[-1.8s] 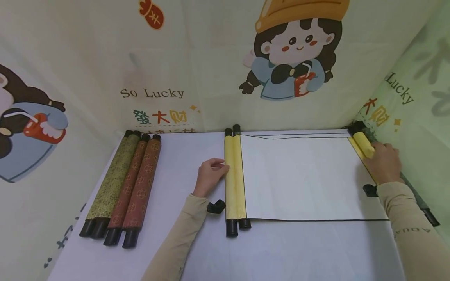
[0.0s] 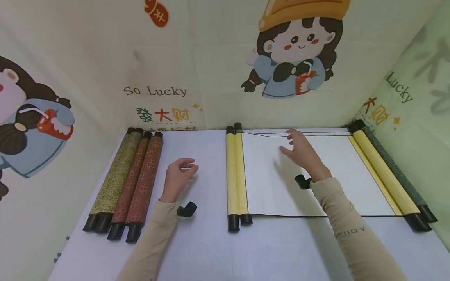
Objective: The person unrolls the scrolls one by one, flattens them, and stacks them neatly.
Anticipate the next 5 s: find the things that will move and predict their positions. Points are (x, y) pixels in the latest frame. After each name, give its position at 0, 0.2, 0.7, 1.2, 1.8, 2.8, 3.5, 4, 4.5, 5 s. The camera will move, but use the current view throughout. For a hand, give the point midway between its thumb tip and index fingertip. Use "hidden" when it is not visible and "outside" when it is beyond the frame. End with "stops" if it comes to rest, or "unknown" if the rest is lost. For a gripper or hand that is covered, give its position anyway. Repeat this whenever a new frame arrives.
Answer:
left hand: (194, 165) (191, 165) (178, 166) (169, 166) (158, 166) (141, 162) (134, 163) (133, 164) (135, 168) (140, 169)
right hand: (286, 140) (277, 140) (256, 139) (236, 138) (209, 147) (166, 165) (154, 177) (146, 181) stops

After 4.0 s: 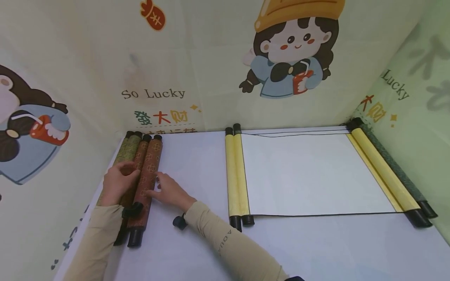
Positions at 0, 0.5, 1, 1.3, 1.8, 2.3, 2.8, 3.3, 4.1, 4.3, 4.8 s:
red patterned scroll: (141, 186) (142, 185) (144, 185) (145, 184) (145, 184) (147, 184) (152, 182) (155, 177) (159, 176) (162, 177) (177, 176)
left hand: (132, 168) (135, 172) (139, 172) (139, 173) (139, 175) (138, 174) (141, 172) (141, 168) (143, 166) (147, 166) (161, 166)
right hand: (146, 184) (143, 184) (145, 185) (145, 185) (144, 186) (146, 185) (151, 183) (154, 181) (159, 181) (162, 180) (174, 180)

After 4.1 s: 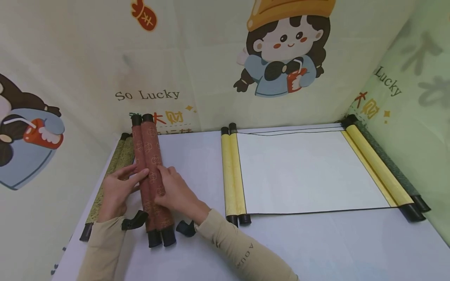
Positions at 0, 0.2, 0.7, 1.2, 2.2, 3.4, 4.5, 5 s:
red patterned scroll: (152, 179) (154, 178) (167, 176) (176, 175) (199, 173) (209, 175) (219, 178) (219, 177)
left hand: (138, 168) (142, 168) (157, 168) (168, 167) (191, 166) (202, 169) (198, 172) (197, 174)
right hand: (154, 182) (157, 182) (169, 181) (178, 178) (201, 175) (212, 173) (233, 173) (231, 175)

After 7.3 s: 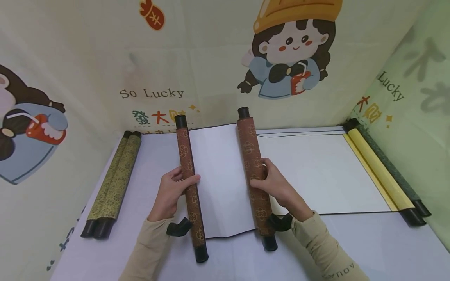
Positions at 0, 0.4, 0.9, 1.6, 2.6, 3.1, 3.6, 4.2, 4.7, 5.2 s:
red patterned scroll: (223, 180) (223, 181) (223, 182) (223, 182) (224, 184) (226, 187) (229, 187) stops
left hand: (192, 171) (191, 171) (186, 172) (179, 173) (174, 172) (173, 176) (168, 173) (165, 175) (158, 176) (150, 176)
right hand: (252, 172) (253, 172) (261, 168) (271, 165) (274, 165) (279, 166) (284, 165) (280, 168) (289, 165) (295, 161)

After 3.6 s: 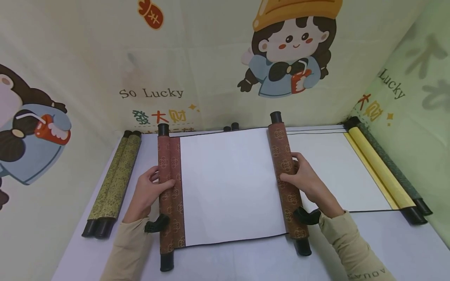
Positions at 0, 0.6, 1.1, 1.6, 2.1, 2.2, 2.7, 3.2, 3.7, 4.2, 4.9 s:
red patterned scroll: (229, 187) (228, 188) (230, 188) (230, 186) (233, 188) (233, 189) (235, 188) (236, 187) (237, 185) (240, 188) (239, 188)
left hand: (168, 173) (165, 175) (158, 176) (150, 176) (143, 176) (142, 177) (143, 175) (141, 175) (141, 175) (144, 177) (146, 177)
right hand: (285, 164) (281, 167) (289, 164) (296, 160) (307, 155) (308, 154) (312, 153) (316, 150) (319, 148) (322, 150) (325, 149)

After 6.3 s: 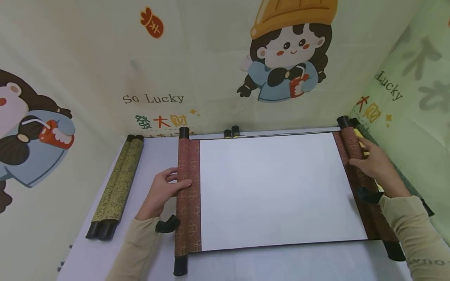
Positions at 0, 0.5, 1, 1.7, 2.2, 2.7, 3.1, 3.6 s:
red patterned scroll: (274, 188) (285, 183) (295, 179) (302, 179) (303, 182) (299, 180) stops
left hand: (185, 175) (196, 170) (210, 165) (224, 164) stops
right hand: (360, 148) (371, 142) (377, 138) (373, 146) (371, 148) (365, 145) (364, 146) (366, 150)

